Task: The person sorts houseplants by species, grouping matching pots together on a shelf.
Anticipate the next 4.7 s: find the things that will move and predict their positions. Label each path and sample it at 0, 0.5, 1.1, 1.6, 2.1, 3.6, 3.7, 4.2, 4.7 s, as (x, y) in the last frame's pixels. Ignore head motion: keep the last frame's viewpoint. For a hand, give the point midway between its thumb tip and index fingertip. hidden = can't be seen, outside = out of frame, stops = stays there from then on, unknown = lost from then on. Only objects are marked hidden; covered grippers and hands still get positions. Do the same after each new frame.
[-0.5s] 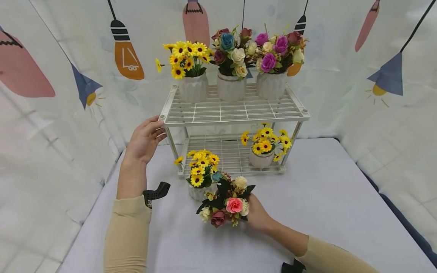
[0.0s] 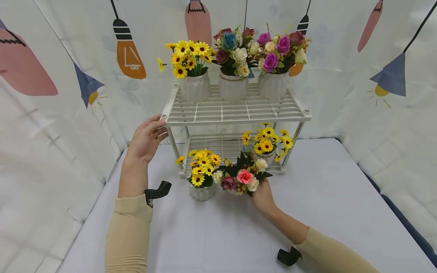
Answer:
white pot of pink and cream roses: (235, 182) (241, 163) (239, 154) (237, 154) stops
white pot of yellow sunflowers: (201, 176) (201, 176) (201, 176) (201, 176) (201, 176) (202, 175) (202, 175) (204, 173) (206, 158)

